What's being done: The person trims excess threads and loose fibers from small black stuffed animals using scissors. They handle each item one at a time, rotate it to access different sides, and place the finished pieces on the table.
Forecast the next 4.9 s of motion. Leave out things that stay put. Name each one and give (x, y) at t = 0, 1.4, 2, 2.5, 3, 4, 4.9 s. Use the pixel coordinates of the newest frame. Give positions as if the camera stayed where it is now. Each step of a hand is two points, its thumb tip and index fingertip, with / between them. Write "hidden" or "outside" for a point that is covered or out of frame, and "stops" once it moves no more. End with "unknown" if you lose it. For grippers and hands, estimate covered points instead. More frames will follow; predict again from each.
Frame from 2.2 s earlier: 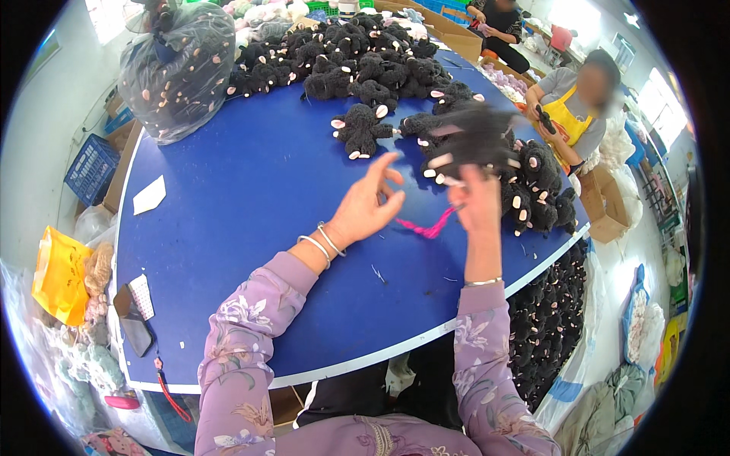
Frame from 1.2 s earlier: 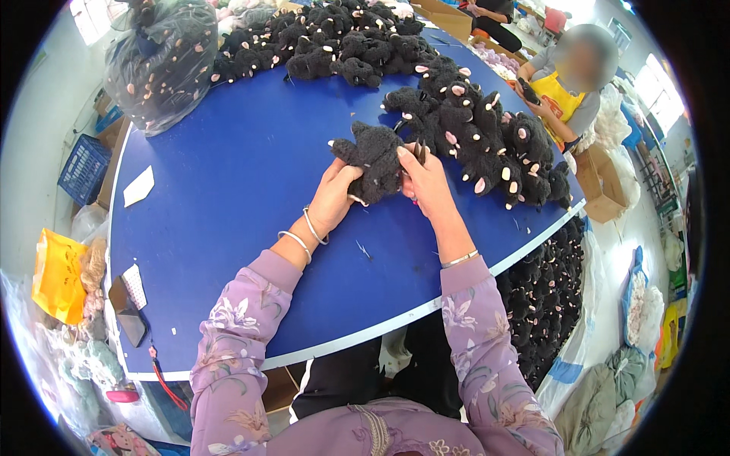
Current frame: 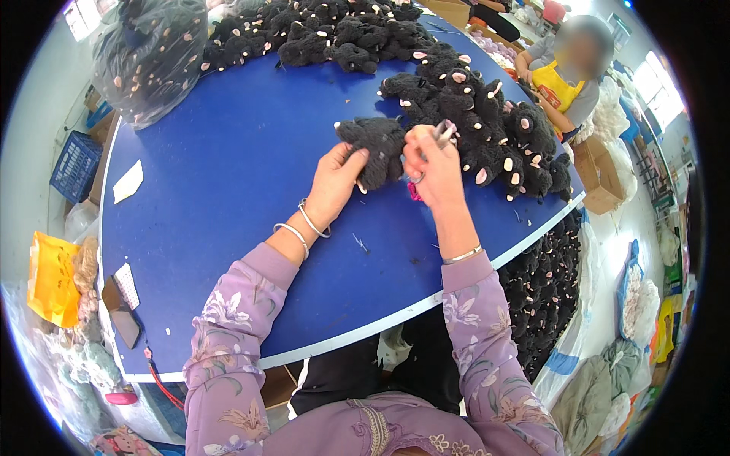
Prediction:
small scissors with pink cord: (443, 133) (394, 144) (406, 141) (416, 138) (423, 136) (436, 132) (428, 126)
black stuffed animal: (375, 149) (369, 145) (375, 147) (387, 177) (386, 150) (396, 152) (401, 115)
left hand: (365, 152)/(372, 151) (361, 148)/(367, 146) (369, 155)/(373, 154) (363, 154)/(375, 153) (377, 161)/(390, 169) (384, 184)/(385, 187) (372, 147)/(384, 147)
right hand: (419, 131)/(415, 139) (388, 149)/(396, 159) (402, 137)/(401, 150) (403, 144)/(397, 140) (422, 128)/(408, 143) (417, 134)/(409, 133) (406, 142)/(414, 134)

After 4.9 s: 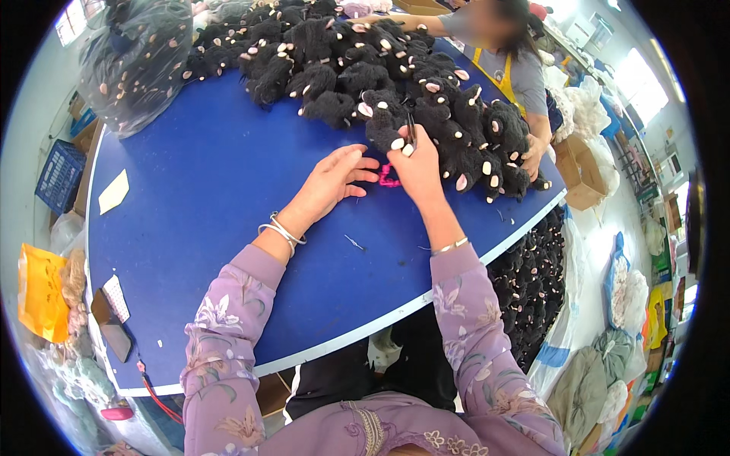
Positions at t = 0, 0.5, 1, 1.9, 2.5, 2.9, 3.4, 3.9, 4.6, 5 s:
small scissors with pink cord: (411, 131) (415, 146) (436, 140) (414, 143) (554, 202) hidden hidden hidden (492, 221) (473, 231)
black stuffed animal: (384, 121) (362, 145) (367, 157) (377, 165) (642, 189) hidden hidden hidden hidden hidden
black stuffed animal: hidden hidden hidden hidden hidden (490, 191) (522, 189) (448, 214) (438, 218) (428, 204)
left hand: (356, 153)/(368, 152) (355, 160)/(364, 157) (371, 183)/(372, 172) (372, 204)/(374, 199) (377, 192)/(378, 197) (437, 254)/(435, 256) (447, 251)/(447, 254) (437, 236)/(435, 235) (417, 204)/(427, 201) (416, 196)/(422, 197)
right hand: (389, 147)/(397, 139) (398, 140)/(394, 144) (415, 139)/(406, 143) (399, 141)/(387, 147) (551, 188)/(537, 181) (493, 214)/(502, 201) (531, 203)/(522, 200) (467, 229)/(458, 234) (481, 220)/(471, 227) (454, 230)/(455, 222)

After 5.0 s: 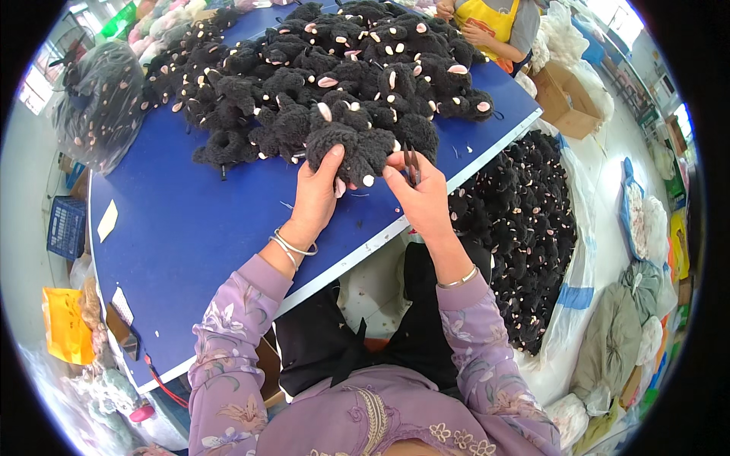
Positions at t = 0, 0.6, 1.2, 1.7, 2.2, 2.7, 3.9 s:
small scissors with pink cord: (412, 168) (394, 178) (385, 181) (410, 168) (418, 159) stops
black stuffed animal: (352, 152) (345, 157) (347, 159) (349, 155) (347, 150) (360, 164) (372, 173)
left hand: (336, 147)/(347, 146) (348, 163)/(351, 163) (353, 168)/(356, 169) (338, 160)/(341, 157) (338, 157)/(343, 155) (351, 174)/(352, 169) (350, 156)/(359, 148)
right hand: (387, 171)/(389, 163) (379, 194)/(377, 174) (376, 194)/(380, 174) (399, 184)/(404, 181) (392, 168)/(399, 159) (394, 161)/(400, 167) (390, 170)/(393, 159)

